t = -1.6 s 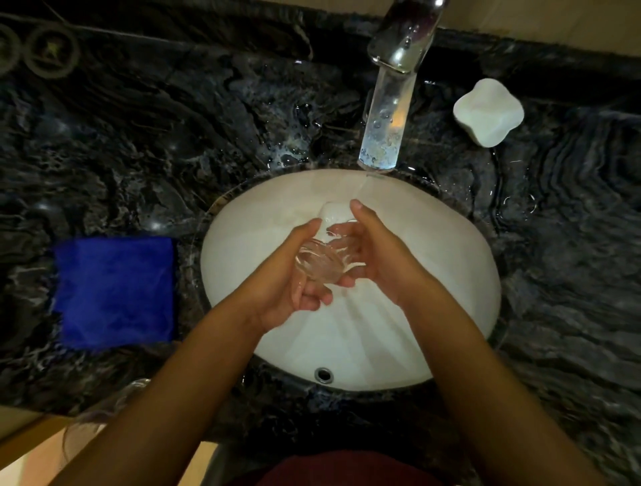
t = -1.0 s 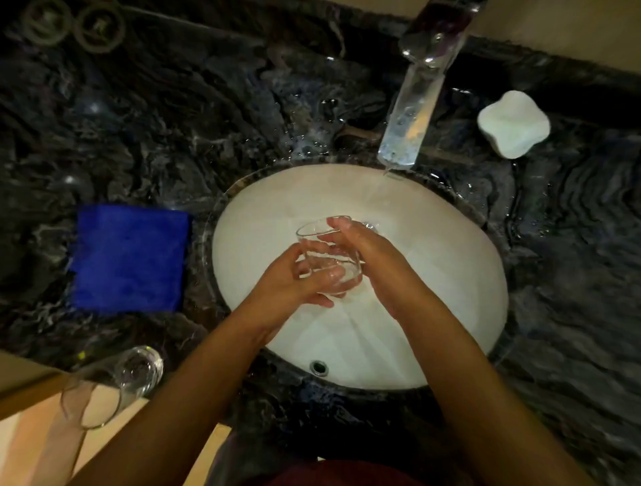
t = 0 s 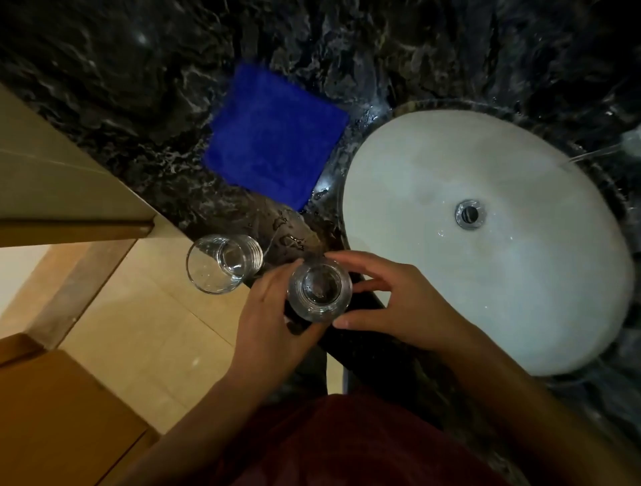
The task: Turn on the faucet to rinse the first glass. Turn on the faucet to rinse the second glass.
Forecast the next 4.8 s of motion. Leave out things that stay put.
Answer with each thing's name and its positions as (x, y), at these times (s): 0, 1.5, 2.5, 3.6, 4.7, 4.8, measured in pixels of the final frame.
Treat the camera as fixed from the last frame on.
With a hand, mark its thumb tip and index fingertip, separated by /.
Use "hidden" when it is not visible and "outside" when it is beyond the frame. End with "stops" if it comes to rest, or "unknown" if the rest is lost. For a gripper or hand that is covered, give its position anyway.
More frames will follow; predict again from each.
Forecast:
clear drinking glass: (224, 262) (224, 262) (343, 182) (548, 184) (556, 184) (555, 184)
left hand: (332, 313)/(304, 266) (236, 313)/(186, 259) (347, 213)/(317, 133) (572, 155)/(552, 157) (603, 134)/(576, 153) (603, 133)/(574, 153)
right hand: (335, 319)/(329, 253) (260, 272)/(231, 214) (366, 219)/(370, 130) (607, 160)/(575, 166) outside outside

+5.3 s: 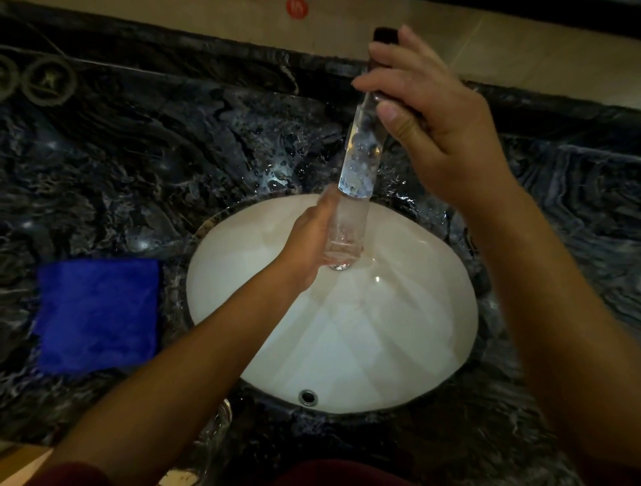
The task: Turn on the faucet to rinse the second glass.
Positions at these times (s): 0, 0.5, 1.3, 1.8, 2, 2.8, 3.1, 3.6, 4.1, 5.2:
clear drinking glass: (345, 230) (345, 232) (332, 229) (333, 235) (330, 239) (339, 236) (341, 238) (338, 234) (330, 230) (324, 234)
chrome faucet handle: (384, 60) (392, 62) (399, 98) stops
left hand: (336, 186)/(351, 212) (339, 191)/(351, 226) (334, 205)/(322, 215) (335, 205)/(326, 216) (325, 205)/(329, 219) (337, 202)/(337, 211) (333, 211)/(333, 224) (348, 228)/(340, 212) (319, 214)/(332, 221) (306, 226)/(318, 229)
right hand: (385, 103)/(365, 82) (392, 112)/(374, 83) (344, 207)/(327, 231) (344, 224)/(347, 208) (331, 241)/(332, 215) (344, 209)/(340, 205) (340, 231)/(351, 223) (334, 207)/(323, 226) (336, 213)/(344, 209) (332, 228)/(333, 201)

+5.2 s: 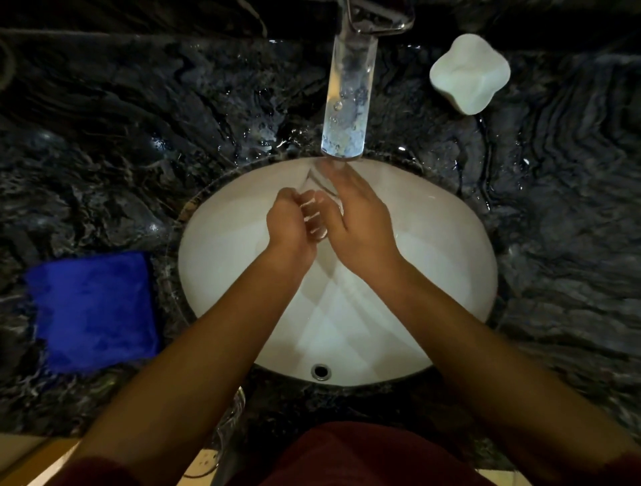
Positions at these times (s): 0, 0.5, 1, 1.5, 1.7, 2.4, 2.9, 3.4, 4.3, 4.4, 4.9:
clear drinking glass: (319, 202) (331, 214) (323, 218) (329, 198) (320, 197) (344, 195) (326, 192) (319, 188) (312, 190) (316, 191) (333, 187)
left hand: (298, 196)/(311, 199) (314, 196)/(334, 200) (303, 199)/(328, 197) (316, 175)/(328, 184) (302, 172)/(331, 182) (345, 168)/(336, 181) (306, 174)/(330, 180) (293, 162)/(329, 175) (297, 173)/(324, 183) (304, 178)/(324, 186) (306, 161)/(312, 166)
right hand: (324, 196)/(322, 165) (337, 171)/(319, 177) (311, 186)/(315, 151) (334, 166)/(339, 157) (312, 187)/(332, 159) (379, 150)/(344, 172) (349, 186)/(336, 172) (312, 197)/(299, 189) (301, 187)/(293, 191) (302, 187)/(299, 191) (315, 162)/(311, 170)

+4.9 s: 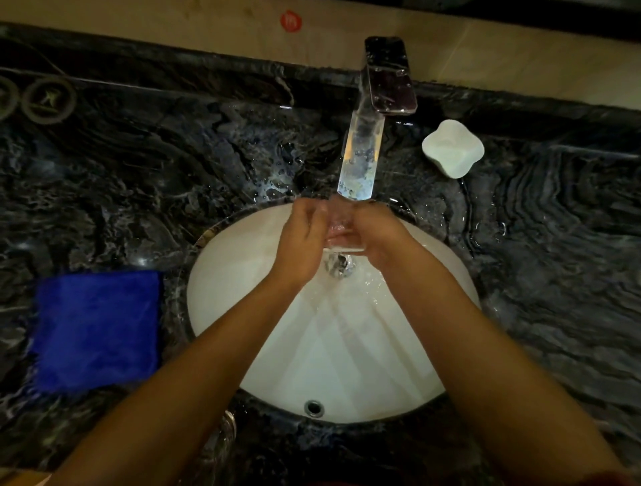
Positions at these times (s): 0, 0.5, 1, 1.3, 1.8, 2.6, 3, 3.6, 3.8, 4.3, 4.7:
clear drinking glass: (340, 226) (331, 233) (334, 238) (330, 235) (330, 231) (331, 230) (332, 238) (332, 232) (333, 234) (336, 230) (338, 238)
left hand: (320, 202)/(323, 208) (303, 202)/(327, 213) (317, 211)/(321, 225) (322, 212)/(321, 215) (312, 201)/(337, 221) (305, 203)/(323, 222) (319, 213)/(340, 237) (303, 198)/(321, 218) (309, 206)/(327, 232) (302, 207)/(320, 214) (320, 225)/(332, 244)
right hand: (327, 204)/(323, 211) (323, 207)/(318, 217) (334, 205)/(328, 240) (328, 207)/(320, 223) (325, 210)/(314, 231) (332, 224)/(319, 237) (321, 234)/(329, 255) (325, 220)/(316, 218) (321, 255)/(309, 243) (334, 207)/(321, 217) (316, 245)/(326, 263)

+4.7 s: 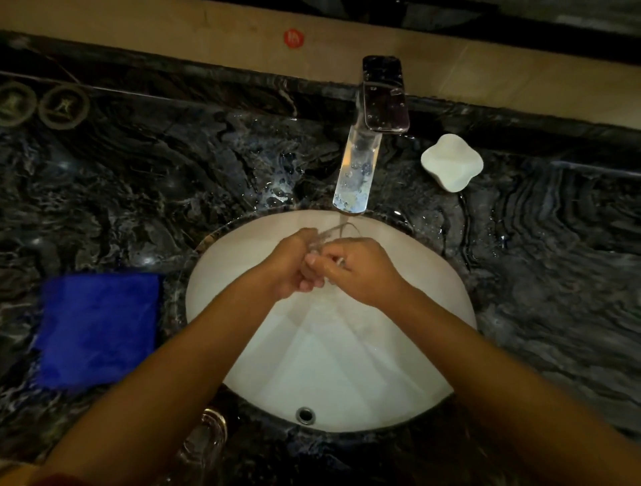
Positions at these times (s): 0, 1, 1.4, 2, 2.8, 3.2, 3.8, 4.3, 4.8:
clear drinking glass: (334, 248) (324, 247) (328, 243) (329, 255) (330, 262) (338, 242) (330, 249) (322, 256) (328, 252)
left hand: (317, 234)/(328, 254) (316, 229)/(330, 248) (313, 226)/(335, 241) (321, 228)/(331, 248) (320, 230)/(330, 237) (336, 227)/(332, 223) (323, 214)/(334, 220) (331, 213)/(349, 231) (321, 227)/(333, 233)
right hand: (311, 255)/(321, 273) (312, 277)/(304, 239) (320, 246)/(315, 248) (313, 272)/(312, 272) (314, 258)/(307, 258) (334, 224)/(324, 229) (323, 251)/(317, 250) (321, 212)/(318, 225) (323, 220)/(322, 217)

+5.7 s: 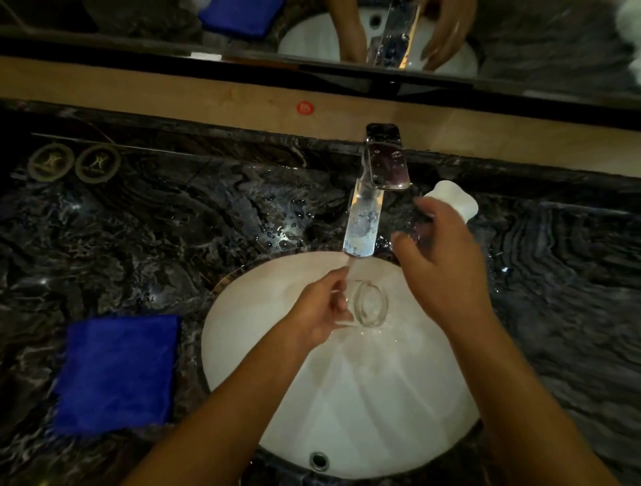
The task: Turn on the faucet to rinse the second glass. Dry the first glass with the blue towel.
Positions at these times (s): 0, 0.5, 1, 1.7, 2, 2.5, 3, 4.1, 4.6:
clear drinking glass: (360, 303) (328, 301) (301, 316) (232, 423) outside outside outside (99, 474) (109, 463)
blue towel: (116, 373) (116, 373) (116, 373) (116, 373) (116, 373) (116, 373) (116, 373) (116, 362) (80, 411)
left hand: (350, 271)/(345, 290) (303, 274)/(309, 295) (281, 269)/(286, 305) (105, 407)/(156, 366) outside/(115, 422) outside outside/(58, 465) outside/(74, 443) (132, 485)/(94, 437)
right hand: (398, 231)/(416, 202) (356, 241)/(379, 175) (361, 265)/(370, 217) (270, 455)/(264, 397) outside/(160, 462) outside (142, 392)/(120, 353) (126, 371)/(132, 334) (82, 412)/(62, 392)

